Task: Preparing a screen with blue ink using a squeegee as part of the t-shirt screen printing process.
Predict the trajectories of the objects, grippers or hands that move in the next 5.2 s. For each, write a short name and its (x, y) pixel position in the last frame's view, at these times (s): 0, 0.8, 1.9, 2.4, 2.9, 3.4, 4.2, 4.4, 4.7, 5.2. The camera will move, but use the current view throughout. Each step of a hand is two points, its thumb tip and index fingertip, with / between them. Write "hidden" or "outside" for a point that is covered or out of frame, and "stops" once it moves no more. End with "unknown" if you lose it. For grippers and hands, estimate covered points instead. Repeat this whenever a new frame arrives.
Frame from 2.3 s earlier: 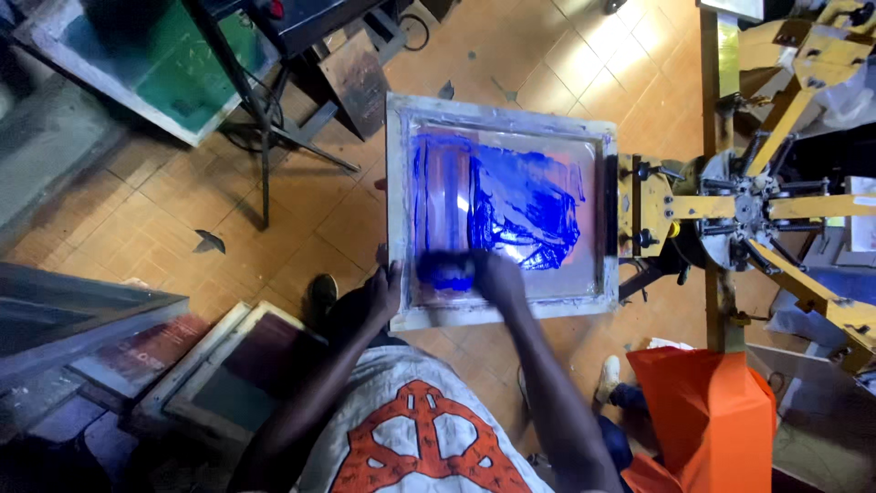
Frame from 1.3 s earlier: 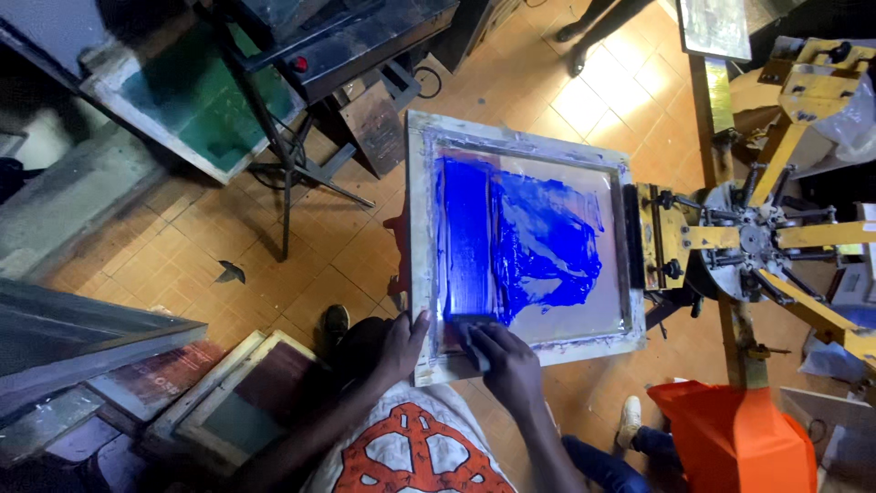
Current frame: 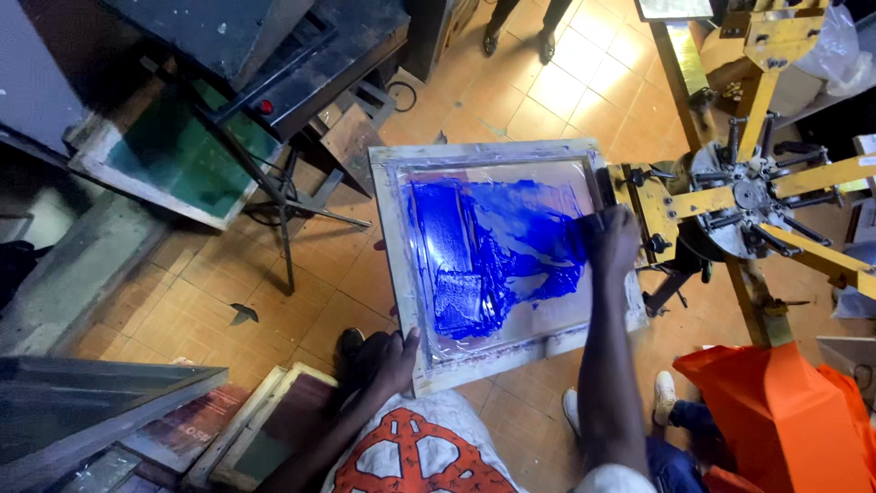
small dark squeegee: (589, 236) (653, 148) stops
printing screen with blue ink: (501, 260) (568, 175) (574, 153) (576, 149) (581, 152) (579, 171) (530, 198) (513, 235) (505, 242) (493, 250)
orange fabric piece: hidden (431, 225) (428, 121) (434, 25) hidden hidden hidden hidden hidden hidden
orange fabric piece: (780, 418) (780, 418) (780, 418) (780, 418) (780, 418) (462, 299) (400, 237) hidden hidden hidden
left hand: (417, 328)/(410, 348) (419, 315)/(420, 326) (401, 225)/(404, 234) (401, 268)/(411, 269) (422, 292)/(428, 302) (427, 290)/(412, 280) (423, 305)/(414, 277) (408, 287)/(402, 263) (387, 299)/(381, 273) (398, 301)/(398, 305)
right hand: (586, 226)/(599, 218) (504, 393)/(508, 368) (519, 374)/(518, 360) (525, 373)/(525, 358) (526, 393)/(526, 375) (543, 422)/(543, 406) (437, 388)/(432, 378) (413, 389)/(412, 388) (394, 387)/(398, 378) (463, 305)/(461, 292)

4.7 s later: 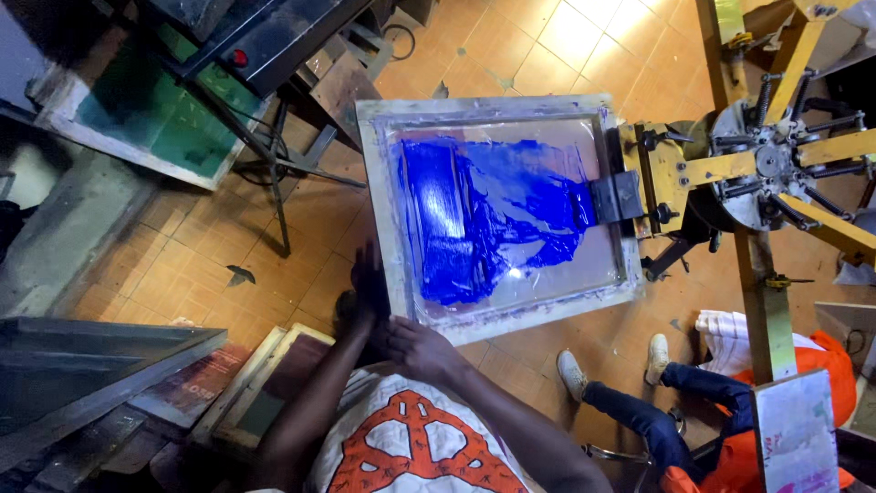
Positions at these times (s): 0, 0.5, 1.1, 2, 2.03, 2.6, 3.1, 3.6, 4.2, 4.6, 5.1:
small dark squeegee: (612, 199) (612, 199) (540, 207) (357, 261) (354, 270) (383, 179) (388, 288) (390, 170) (413, 305) (404, 177) (398, 302)
left hand: (379, 265)/(372, 239) (391, 267)/(392, 271) (391, 277)/(398, 291) (394, 283)/(399, 296) (394, 282)/(399, 296) (398, 274)/(401, 287) (393, 275)/(400, 289) (393, 272)/(397, 284) stops
right hand: (384, 360)/(387, 350) (457, 274)/(456, 260) (552, 200)/(585, 188) (422, 254)/(404, 249) (423, 267)/(406, 262) (442, 182)/(420, 166) (460, 297)/(437, 281) (428, 177)/(412, 172) (452, 294)/(434, 285) (438, 184)/(416, 169) (443, 292)/(427, 284)

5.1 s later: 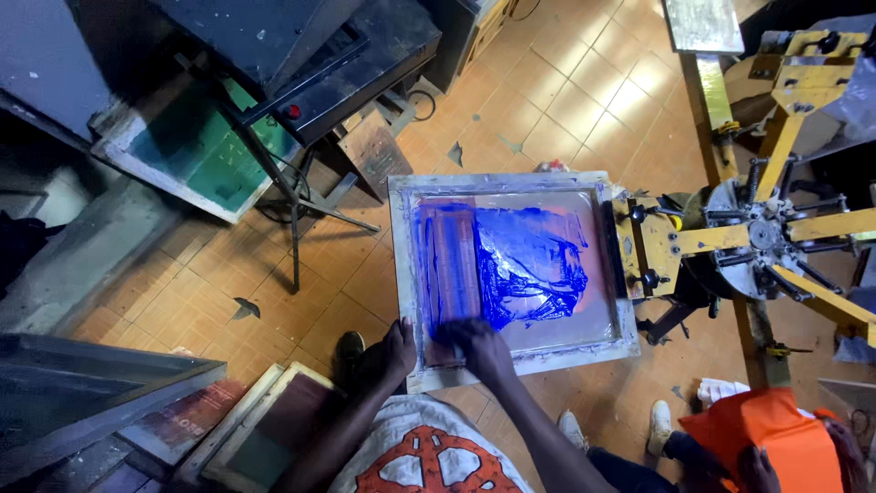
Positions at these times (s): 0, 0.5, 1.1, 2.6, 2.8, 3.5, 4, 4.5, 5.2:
small dark squeegee: (457, 333) (439, 221) (456, 352) (482, 234) (476, 236) (615, 277) (713, 235) stops
printing screen with blue ink: (511, 277) (511, 277) (511, 277) (528, 281) (528, 280) (525, 283) (521, 280) (580, 257) (588, 237)
left hand: (407, 314)/(410, 329) (409, 315)/(409, 327) (404, 311)/(402, 321) (424, 333)/(424, 352) (424, 335)/(425, 354) (424, 342)/(416, 354) (423, 336)/(417, 352) (445, 333)/(439, 350) (417, 337)/(415, 337)
right hand: (462, 337)/(448, 329) (457, 229)/(440, 216) (451, 344)/(440, 333) (473, 228)/(456, 210) (461, 240)/(448, 218) (597, 266)/(598, 260) (518, 326)/(520, 296) (471, 421)/(471, 391) (509, 408)/(516, 378)

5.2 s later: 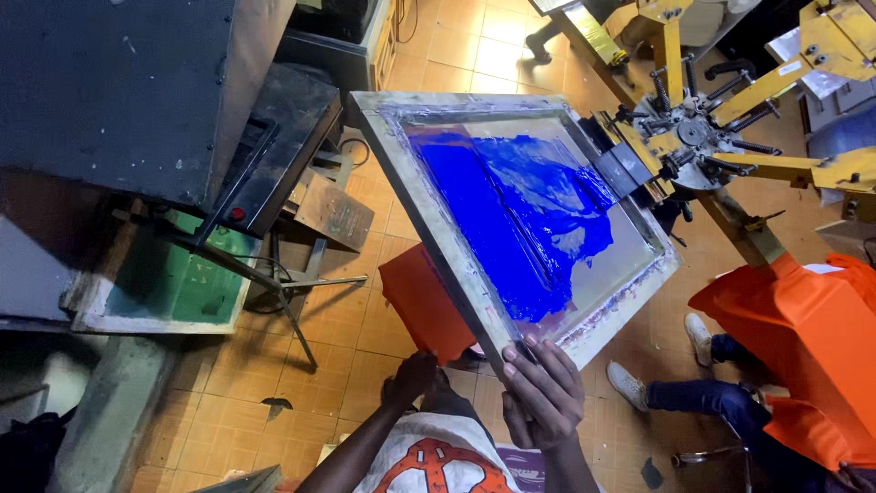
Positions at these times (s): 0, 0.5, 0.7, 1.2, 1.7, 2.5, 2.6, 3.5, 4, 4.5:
orange fabric piece: (424, 301) (422, 300) (419, 303) (419, 303) (419, 302) (417, 305) (418, 305) (412, 304) (398, 297) (551, 25)
left hand: (434, 364)/(433, 364) (436, 362)/(435, 356) (436, 366)/(433, 358) (432, 360)/(429, 361) (431, 350)/(431, 361) (433, 345)/(436, 359) (432, 346)/(435, 361) (435, 347)/(439, 370) (420, 331)/(424, 353) (384, 291)/(388, 291)

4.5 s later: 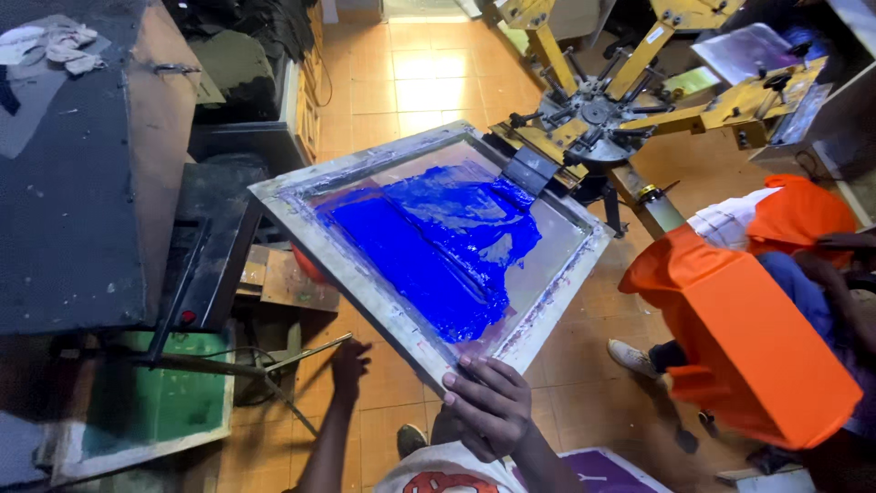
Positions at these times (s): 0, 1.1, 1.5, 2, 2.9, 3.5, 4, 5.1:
small dark squeegee: (527, 174) (527, 174) (527, 174) (527, 174) (527, 174) (474, 253) (327, 304) (330, 330)
printing screen with blue ink: (435, 249) (428, 250) (429, 252) (438, 271) (455, 293) (445, 290) stops
orange fabric piece: (739, 336) (739, 336) (401, 382) hidden hidden hidden hidden hidden
left hand: (357, 345)/(360, 344) (445, 400)/(441, 390) (381, 335)/(377, 340) (368, 340)/(354, 328) (381, 373)/(391, 378) (384, 375)/(396, 384) stops
right hand: (460, 419)/(443, 397) (458, 417)/(442, 401) (449, 424)/(442, 410) (448, 437)/(437, 442) (460, 280)/(456, 269) (479, 244)/(486, 220) (366, 293)/(364, 296) (391, 301)/(380, 305)

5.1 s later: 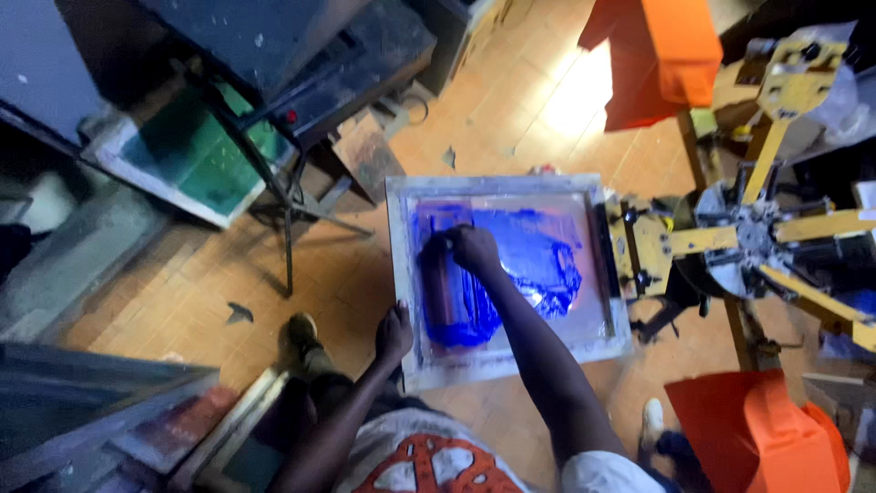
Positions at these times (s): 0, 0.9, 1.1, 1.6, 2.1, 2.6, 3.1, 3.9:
small dark squeegee: (442, 245) (423, 230) (416, 281) (443, 255) (425, 270) (419, 258) (362, 249) (427, 274)
left hand: (404, 298)/(405, 316) (405, 302)/(405, 319) (403, 302)/(403, 319) (407, 303)/(403, 311) (402, 301)/(401, 320) (407, 297)/(401, 305) (402, 295)/(400, 309) (414, 332)/(411, 351)
right hand: (457, 245)/(444, 240) (446, 235)/(437, 228) (445, 296)/(434, 286) (464, 247)/(450, 235) (457, 308)/(439, 299) (459, 238)/(445, 226) (447, 301)/(430, 289) (467, 204)/(448, 195)

